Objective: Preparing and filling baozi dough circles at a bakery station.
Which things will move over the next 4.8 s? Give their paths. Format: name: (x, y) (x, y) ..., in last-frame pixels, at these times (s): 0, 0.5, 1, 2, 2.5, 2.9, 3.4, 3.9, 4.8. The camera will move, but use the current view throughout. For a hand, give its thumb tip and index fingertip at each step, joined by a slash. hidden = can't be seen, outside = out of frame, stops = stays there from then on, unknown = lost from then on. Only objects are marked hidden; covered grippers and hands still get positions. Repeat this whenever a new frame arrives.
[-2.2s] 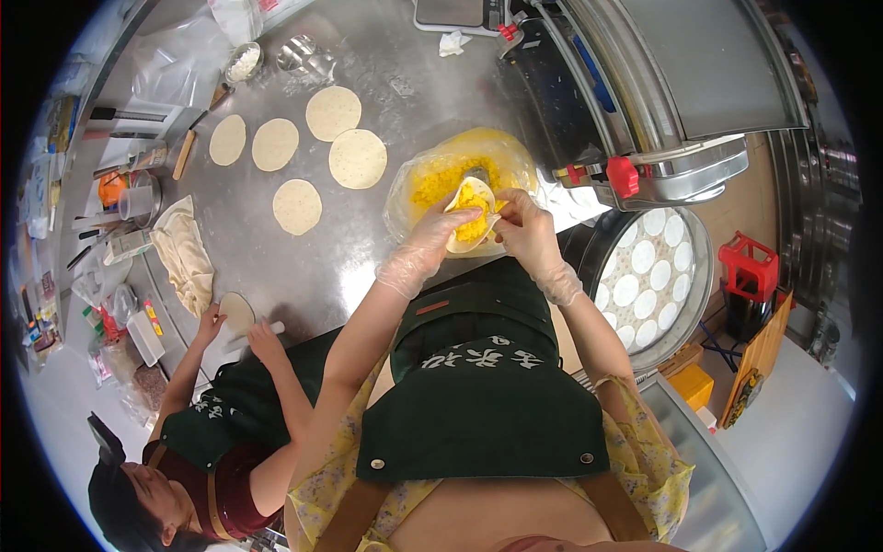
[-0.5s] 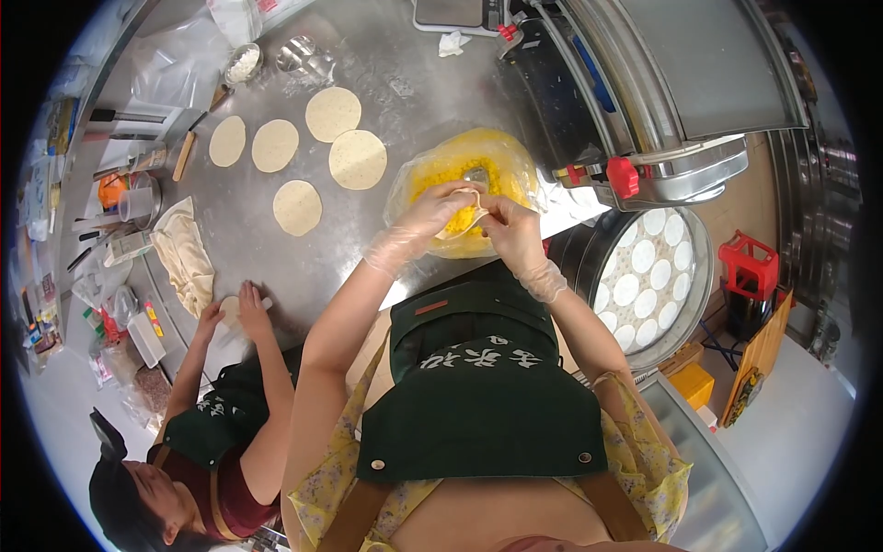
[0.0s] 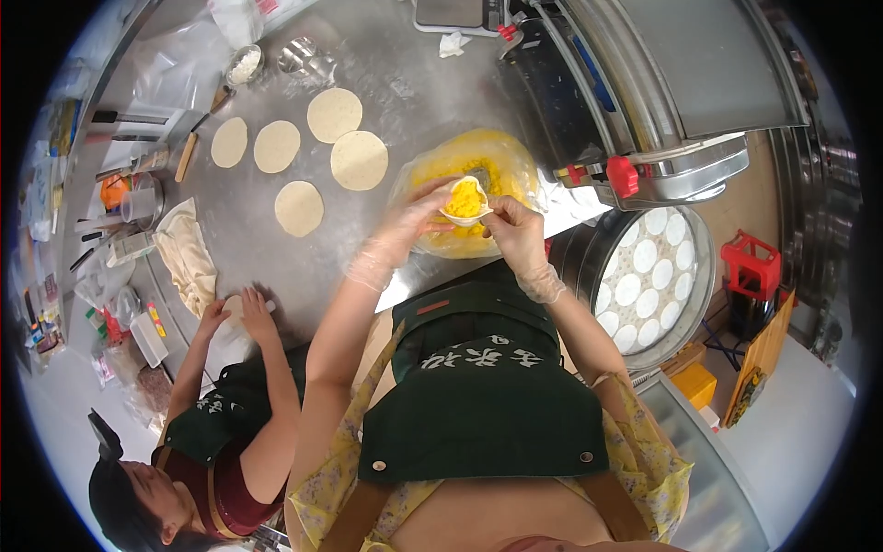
baozi with yellow filling: (465, 201) (453, 203) (454, 207) (451, 208) (453, 215) stops
left hand: (449, 192)/(454, 182) (468, 213)/(457, 185) (466, 207)/(459, 186) (459, 213)/(449, 183) (459, 212)/(460, 194) (463, 216)/(473, 194) (464, 215)/(470, 195) (459, 208)/(457, 181) (455, 217)/(466, 186)
right hand: (484, 217)/(481, 209) (476, 222)/(479, 198) (474, 228)/(476, 207) stops

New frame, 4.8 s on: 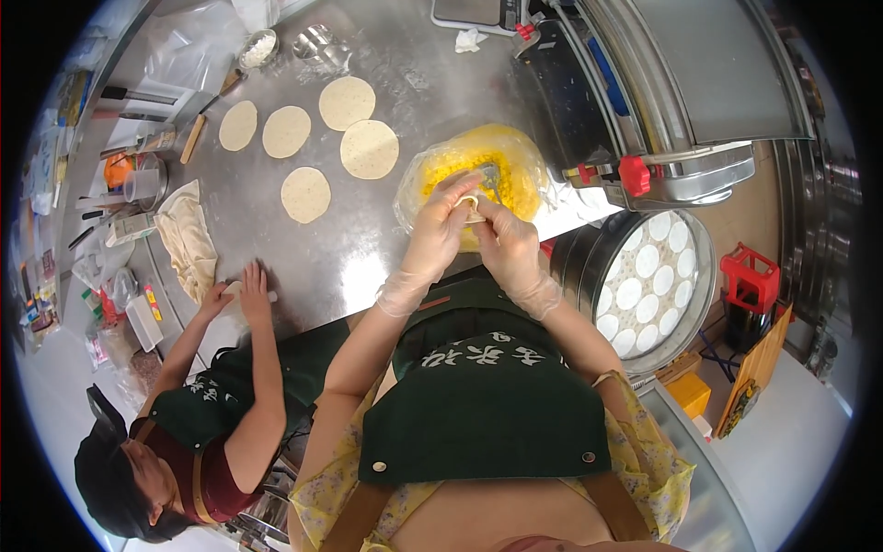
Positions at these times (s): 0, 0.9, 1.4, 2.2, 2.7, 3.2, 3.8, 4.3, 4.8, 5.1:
baozi with yellow filling: (469, 208) (470, 211) (473, 197) (466, 233) (487, 222) (481, 219) (473, 238) (407, 273) (401, 259) (403, 258)
left hand: (465, 209)/(478, 179) (467, 211)/(475, 177) (468, 196)/(464, 162) (484, 172)/(499, 206) (451, 174)/(510, 187) (439, 183)/(499, 185) (422, 242)/(470, 208) (359, 274)/(402, 242) (361, 284)/(363, 246) (363, 286)/(367, 243)
right hand: (479, 222)/(480, 200) (481, 218)/(479, 205) (480, 218)/(487, 212) (496, 245)/(483, 237) (496, 240)/(489, 223) (498, 232)/(502, 212) (486, 253)/(489, 241) (403, 298)/(390, 248) (408, 255)/(418, 228) (408, 256)/(413, 224)

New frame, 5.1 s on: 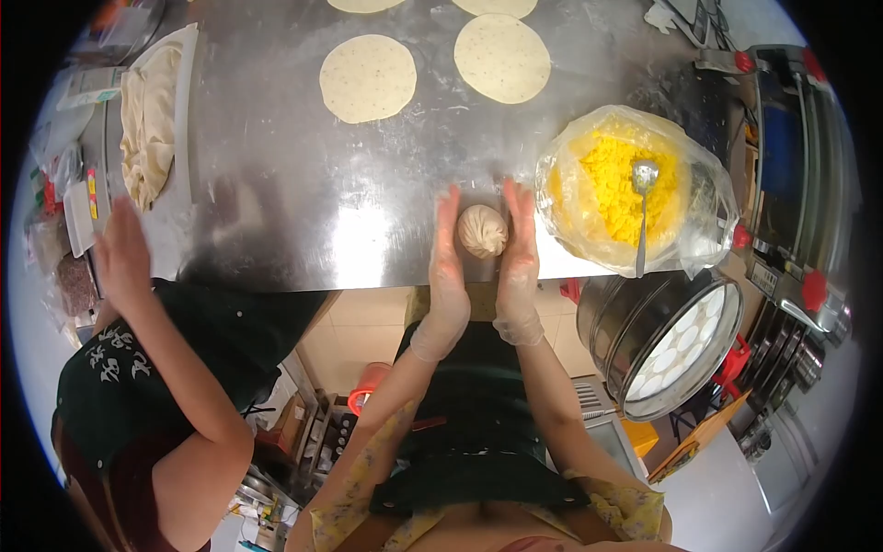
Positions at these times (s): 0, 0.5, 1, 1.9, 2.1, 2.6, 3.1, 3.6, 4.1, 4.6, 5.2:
left hand: (435, 264)/(438, 190) (461, 268)/(455, 199) (452, 255)/(457, 192) (438, 250)/(432, 197) (421, 226)/(401, 191) (423, 227)/(400, 194) (423, 229)/(399, 197) (450, 234)/(424, 196) (496, 254)/(485, 235) (500, 254)/(491, 246) (483, 258)/(462, 227)
right hand: (527, 241)/(515, 187) (535, 257)/(515, 190) (536, 255)/(507, 193) (513, 265)/(537, 221) (610, 258)/(627, 251) (603, 209)/(615, 187) (601, 204)/(612, 181) (611, 214)/(623, 197) (510, 249)/(510, 232) (529, 261)/(517, 238) (535, 208)/(544, 180)

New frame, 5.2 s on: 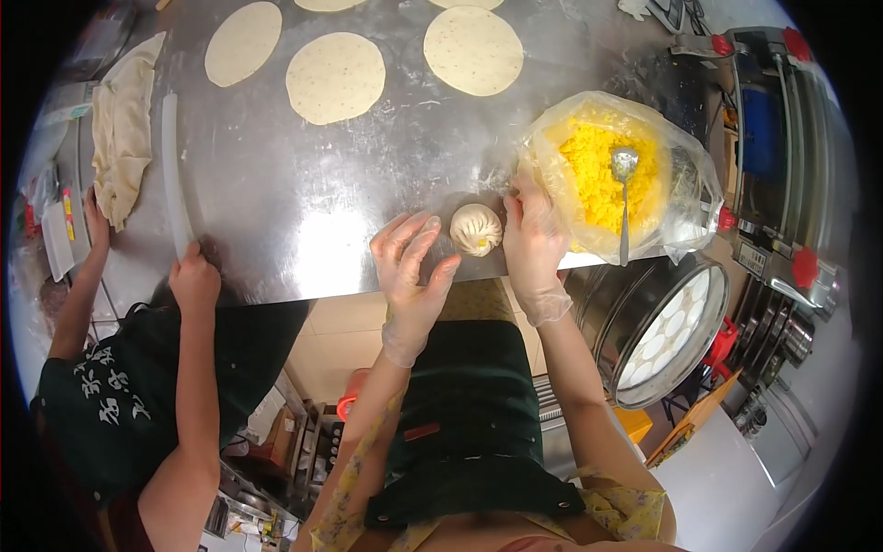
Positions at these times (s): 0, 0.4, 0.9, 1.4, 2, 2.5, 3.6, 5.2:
baozi with yellow filling: (476, 229) (476, 229) (476, 229) (476, 229) (481, 221) (679, 342) (691, 307) (691, 307)
left hand: (463, 256)/(439, 226) (431, 254)/(410, 229) (445, 276)/(396, 212) (432, 261)/(402, 195) (402, 229)/(384, 193) (377, 202)/(357, 174) (401, 200)/(385, 179) (402, 151)/(401, 133)
right hand: (514, 202)/(522, 173) (520, 192)/(521, 176) (560, 268)/(568, 231) (473, 269)/(520, 208) (472, 248)/(479, 231) (662, 341)/(684, 331) (651, 327)/(663, 306) outside

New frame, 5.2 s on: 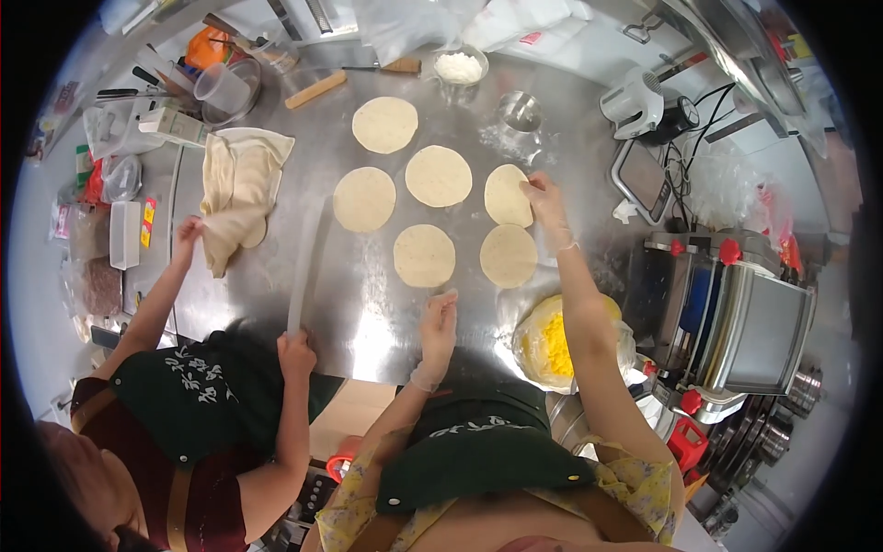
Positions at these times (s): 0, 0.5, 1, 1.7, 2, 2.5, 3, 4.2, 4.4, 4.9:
round dough wrapper: (508, 196) (506, 257) (509, 345) (527, 348) (533, 346) (534, 342) (564, 342) (562, 345) (555, 341) (544, 340)
metal spoon: (584, 333) (584, 333) (584, 333) (593, 335) (569, 350) (570, 349) (583, 346) (595, 349) (596, 344) (565, 342)
left hand: (452, 308)/(453, 296) (465, 249)/(486, 228) (478, 313)/(502, 283) (508, 319)/(533, 309) (516, 314)/(539, 310) (520, 313)/(538, 310) (548, 308)/(565, 310) (554, 311)/(571, 313) (548, 304)/(563, 309) (537, 304)/(553, 307)
right hand: (519, 185)/(523, 179) (535, 251)/(525, 230) (597, 380)/(599, 376) (579, 368)/(585, 353) (562, 355)/(558, 353) (563, 362)/(557, 356) (559, 381)/(573, 360) (572, 386)/(584, 368) (579, 368)/(585, 352) (562, 355)/(556, 349)

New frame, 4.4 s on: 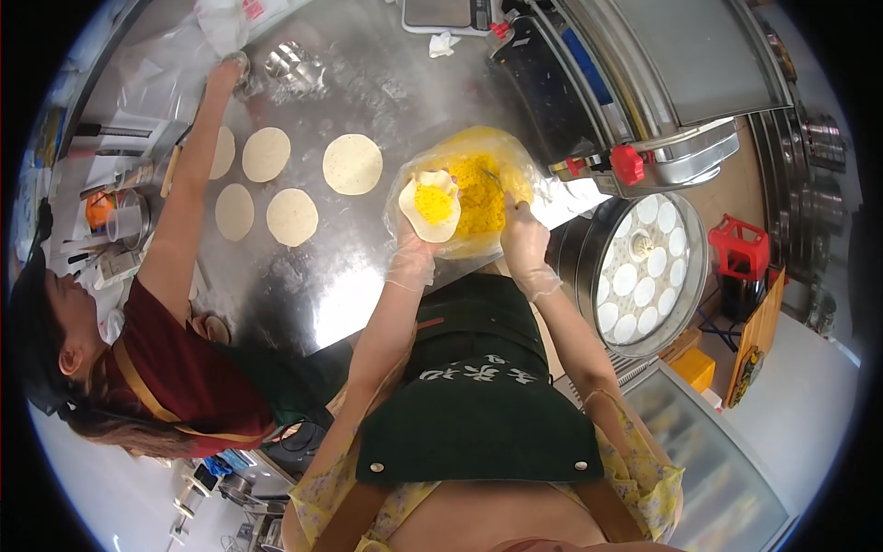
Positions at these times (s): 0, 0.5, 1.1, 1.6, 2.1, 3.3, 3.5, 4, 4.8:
round dough wrapper: (430, 206) (420, 212) (454, 199) (454, 200) (453, 205) (417, 208) (422, 209) (450, 199) (451, 199)
metal spoon: (494, 181) (469, 201) (462, 191) (462, 193) (462, 181) (472, 197) (473, 206) (464, 189) (462, 180)
left hand: (411, 178)/(433, 172) (401, 186)/(421, 177) (433, 174)/(455, 168) (433, 173)/(459, 167) (433, 173)/(460, 170) (396, 183)/(415, 175) (399, 184)/(421, 174) (428, 173)/(451, 166) (433, 170)/(458, 166)
right hand: (514, 217)/(510, 198) (492, 216)/(485, 215) (493, 241)/(490, 210) (489, 245)/(483, 226) (502, 240)/(494, 209) (488, 220)/(480, 215) (496, 221)/(488, 215) (496, 236)/(494, 208) (492, 242)/(487, 210)

